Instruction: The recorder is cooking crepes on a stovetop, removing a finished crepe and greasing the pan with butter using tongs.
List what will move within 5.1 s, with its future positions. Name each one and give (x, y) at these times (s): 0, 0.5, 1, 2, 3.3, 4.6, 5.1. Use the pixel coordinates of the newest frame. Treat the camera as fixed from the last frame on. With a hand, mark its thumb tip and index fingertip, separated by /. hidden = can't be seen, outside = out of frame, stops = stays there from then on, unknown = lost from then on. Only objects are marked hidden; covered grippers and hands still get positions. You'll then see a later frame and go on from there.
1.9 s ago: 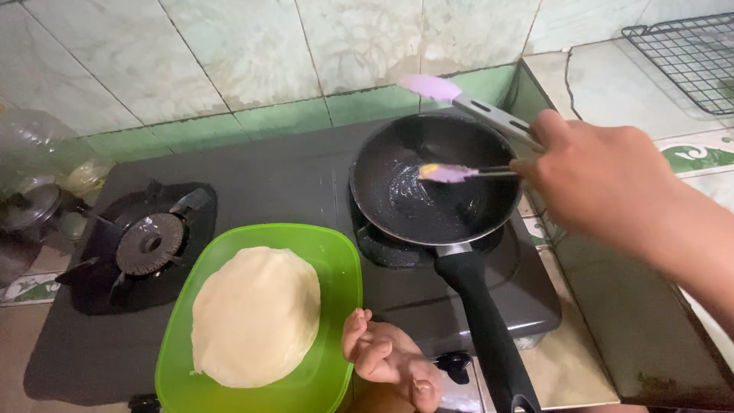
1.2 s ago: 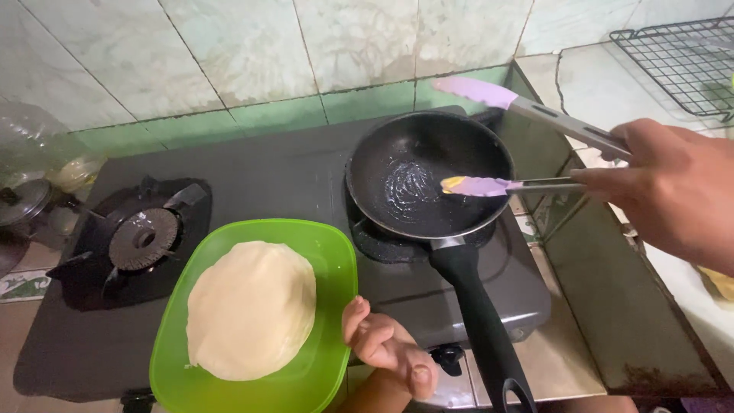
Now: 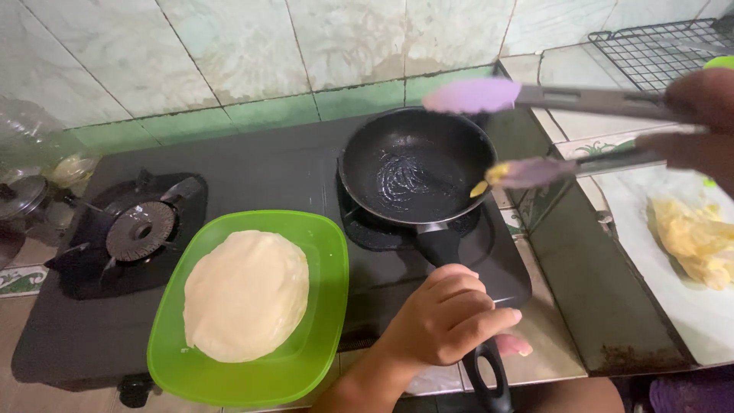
metal tongs with lilac tips: (585, 103) (509, 109) (503, 87) (510, 104) (509, 91) (596, 160) (605, 190)
small dab of yellow butter: (487, 181) (453, 193) (456, 186) (449, 186) (426, 162) (438, 211) (438, 211)
left hand: (527, 347)/(512, 312) (531, 353)/(512, 319) (420, 393)/(402, 352) (411, 381)/(402, 348) (411, 372)/(400, 343) (443, 290)/(491, 312) (466, 282)/(485, 295)
right hand: (648, 147)/(654, 116) (579, 147)/(559, 146) (560, 132)/(548, 130) (570, 140)/(558, 142) (552, 126)/(549, 128) (659, 161)/(653, 200) (662, 190)/(685, 229)

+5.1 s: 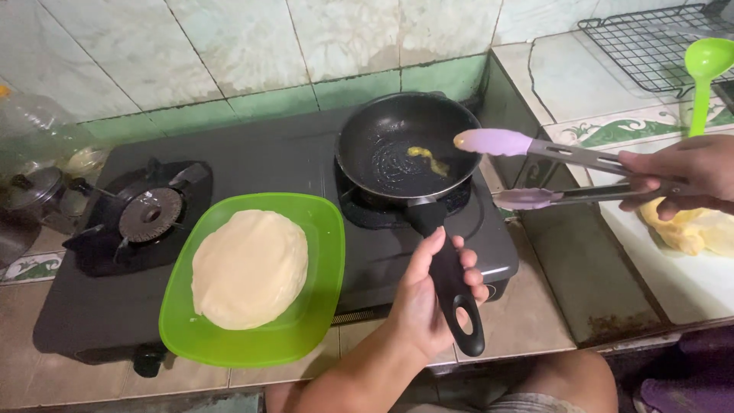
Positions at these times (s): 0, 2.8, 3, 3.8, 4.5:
metal tongs with lilac tips: (579, 158) hidden hidden (519, 79) (476, 88)
small black frying pan: (409, 154) (400, 138) (408, 144) (412, 150) (413, 149)
left hand: (439, 233)/(456, 246) (423, 241)/(427, 251) (426, 244)/(429, 255) (424, 245)/(428, 253) (417, 240)/(428, 247)

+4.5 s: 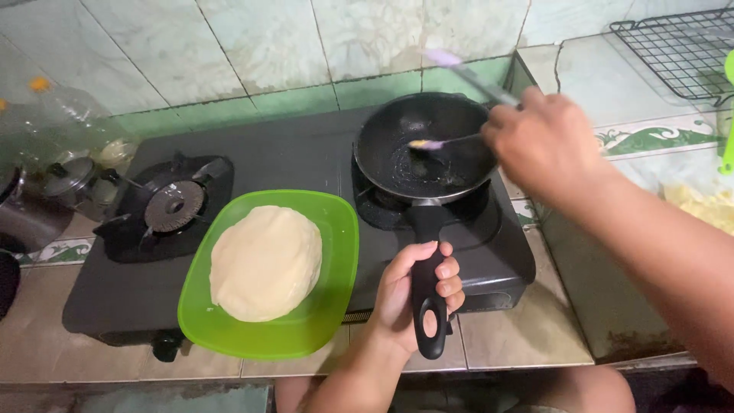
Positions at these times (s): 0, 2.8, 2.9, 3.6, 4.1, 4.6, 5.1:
metal tongs with lilac tips: (493, 94) (529, 140) (526, 150) (532, 77) (505, 85) (538, 86) (584, 90)
small black frying pan: (428, 154) (412, 152) stops
right hand: (519, 140)/(513, 139) (553, 172)/(547, 166) (558, 172)/(555, 163) (577, 117)/(576, 114) (550, 119)/(517, 73) (593, 123)/(563, 79) (646, 79)/(648, 79)

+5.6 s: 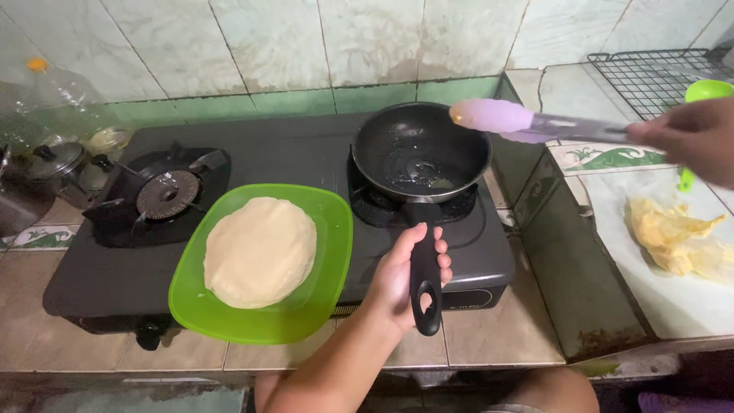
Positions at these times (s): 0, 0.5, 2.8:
metal tongs with lilac tips: (573, 128) (590, 153) hidden
left hand: (420, 225)/(435, 232) (422, 223)/(437, 231) (388, 231)/(439, 242)
right hand: (634, 135)/(644, 143) (624, 144)/(683, 180) unknown

